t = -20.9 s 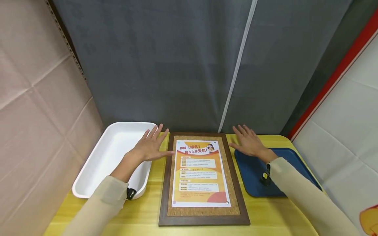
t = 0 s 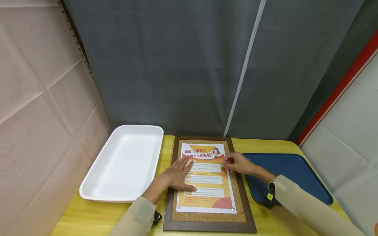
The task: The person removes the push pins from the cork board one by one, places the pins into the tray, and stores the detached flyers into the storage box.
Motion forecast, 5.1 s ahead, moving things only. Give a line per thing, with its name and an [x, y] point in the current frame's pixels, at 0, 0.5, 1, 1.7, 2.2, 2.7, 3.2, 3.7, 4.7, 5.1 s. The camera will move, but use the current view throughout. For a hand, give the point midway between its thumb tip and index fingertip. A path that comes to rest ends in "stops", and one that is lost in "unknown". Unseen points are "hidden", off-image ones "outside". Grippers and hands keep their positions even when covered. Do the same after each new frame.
small silver push pin: hidden [230, 165] [240, 164] [249, 162] stops

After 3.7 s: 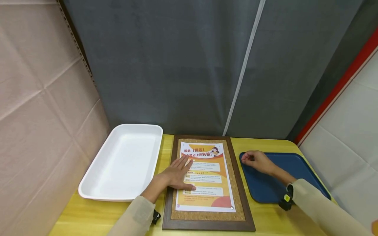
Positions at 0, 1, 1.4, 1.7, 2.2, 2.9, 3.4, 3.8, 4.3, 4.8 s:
right hand: [244, 163] [230, 182] [228, 193] [229, 202] [232, 208] [233, 209] stops

